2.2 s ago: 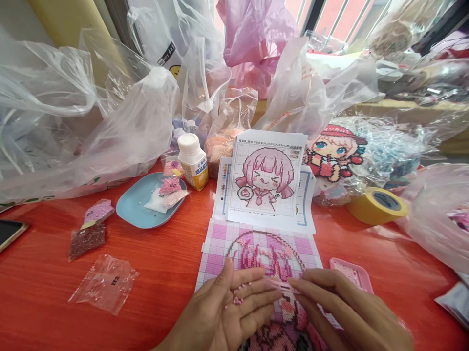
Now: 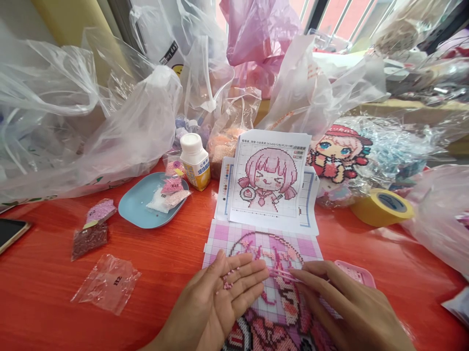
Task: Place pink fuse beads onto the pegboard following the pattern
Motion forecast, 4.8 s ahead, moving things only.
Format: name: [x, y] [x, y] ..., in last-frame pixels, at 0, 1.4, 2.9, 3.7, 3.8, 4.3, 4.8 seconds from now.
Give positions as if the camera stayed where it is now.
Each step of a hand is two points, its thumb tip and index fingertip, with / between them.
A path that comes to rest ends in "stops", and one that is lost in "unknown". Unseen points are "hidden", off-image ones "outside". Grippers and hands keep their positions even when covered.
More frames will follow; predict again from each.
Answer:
pink tweezers: [288, 276] hidden [291, 274] [275, 302] [274, 302] [276, 300] [280, 297]
handful of pink fuse beads: [228, 285] [245, 310] [227, 284] [246, 313] [246, 313] [245, 312] [243, 309]
left hand: [224, 251]/[254, 256] [241, 263]/[276, 282] [223, 251]/[255, 256] [238, 264]/[277, 283] [238, 264]/[277, 283] [236, 263]/[274, 282] [235, 260]/[273, 282]

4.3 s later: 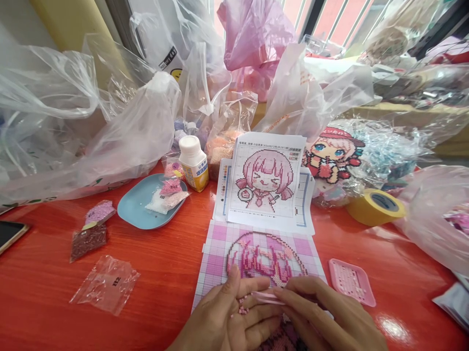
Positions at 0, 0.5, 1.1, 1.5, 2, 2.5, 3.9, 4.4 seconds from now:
pink tweezers: [273, 298] [276, 294] [277, 294] [295, 277] [289, 274] [288, 274] [269, 306] [278, 293]
handful of pink fuse beads: [243, 310] [241, 307] [240, 307] [227, 282] hidden hidden [240, 306] [240, 307]
left hand: [234, 262]/[271, 280] [233, 259]/[269, 280] [232, 256]/[268, 276] [224, 250]/[253, 255] [228, 253]/[245, 249] [231, 258]/[248, 251] [239, 262]/[267, 273] [238, 263]/[268, 273]
right hand: [297, 307]/[276, 293] [306, 302]/[282, 292] [302, 304]/[281, 290] [314, 292]/[299, 277] [310, 283]/[294, 273] [311, 284]/[293, 275] [299, 316]/[275, 301] unknown

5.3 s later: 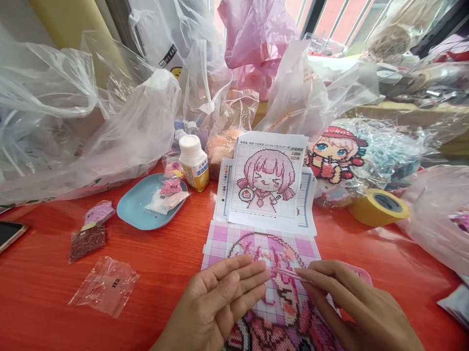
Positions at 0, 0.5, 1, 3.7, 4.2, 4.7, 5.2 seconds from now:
pink tweezers: [295, 275] [291, 276] [291, 276] [281, 301] [299, 273] [292, 276] [291, 276]
handful of pink fuse beads: [233, 297] [228, 290] [227, 290] [241, 309] [232, 293] [222, 275] hidden
left hand: [243, 269]/[255, 259] [240, 263]/[255, 259] [240, 261]/[254, 258] [243, 271]/[267, 273] [240, 270]/[254, 257] [239, 277]/[249, 253] [244, 267]/[254, 262]
right hand: [317, 286]/[300, 273] [316, 288]/[299, 277] [316, 287]/[296, 276] [315, 308]/[288, 295] [321, 286]/[305, 272] [316, 290]/[299, 278] [315, 289]/[296, 277]

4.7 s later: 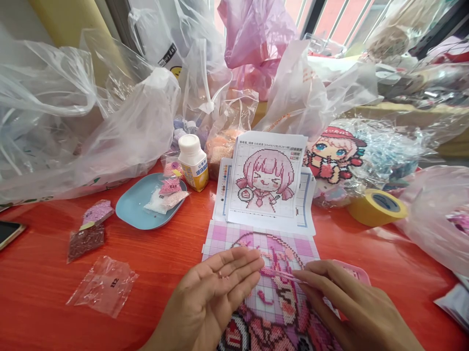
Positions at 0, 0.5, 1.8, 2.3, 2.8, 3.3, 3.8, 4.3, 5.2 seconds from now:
pink tweezers: [290, 276] [290, 276] hidden hidden hidden [291, 275] [291, 275] [291, 274] [275, 306]
handful of pink fuse beads: [221, 275] hidden [244, 309] [244, 311] [235, 296] [233, 293] [231, 289] [230, 285] [243, 310]
left hand: [238, 276]/[248, 252] [243, 266]/[253, 262] [241, 266]/[270, 275] [244, 268]/[273, 275] [236, 260]/[262, 264] [234, 260]/[250, 254] [240, 261]/[251, 254] [238, 260]/[253, 256] [244, 271]/[270, 278]

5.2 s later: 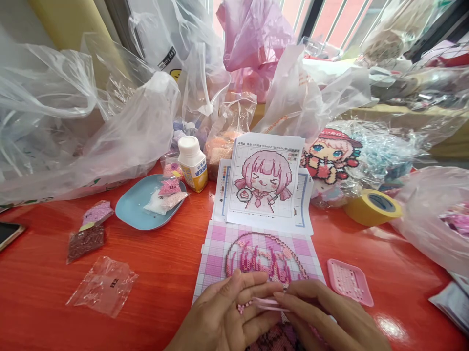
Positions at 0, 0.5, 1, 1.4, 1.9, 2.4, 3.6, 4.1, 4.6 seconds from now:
pink tweezers: [273, 304] [279, 298] [285, 292] [293, 271] [291, 275] [291, 274] [274, 307] [268, 308] [279, 300]
handful of pink fuse beads: [241, 308] [242, 310] [235, 298] [225, 283] [225, 284] [225, 284] [240, 306] [243, 309] [238, 303]
left hand: [243, 270]/[268, 277] [246, 271]/[270, 278] [233, 261]/[262, 266] [220, 249]/[249, 248] [222, 250]/[250, 251] [221, 251]/[250, 251] [239, 264]/[269, 273] [239, 264]/[272, 275] [236, 262]/[265, 268]

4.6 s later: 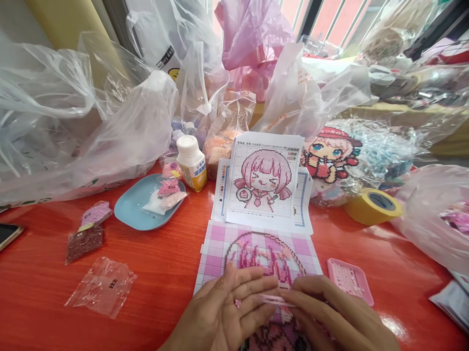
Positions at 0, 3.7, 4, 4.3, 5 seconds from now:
pink tweezers: [278, 300] [292, 288] [294, 274] stops
left hand: [236, 262]/[265, 268] [229, 259]/[250, 251] [218, 244]/[237, 237] [224, 252]/[234, 237] [227, 252]/[236, 236]
right hand: [307, 311]/[284, 298] [314, 303]/[295, 286] [315, 288]/[298, 276] stops

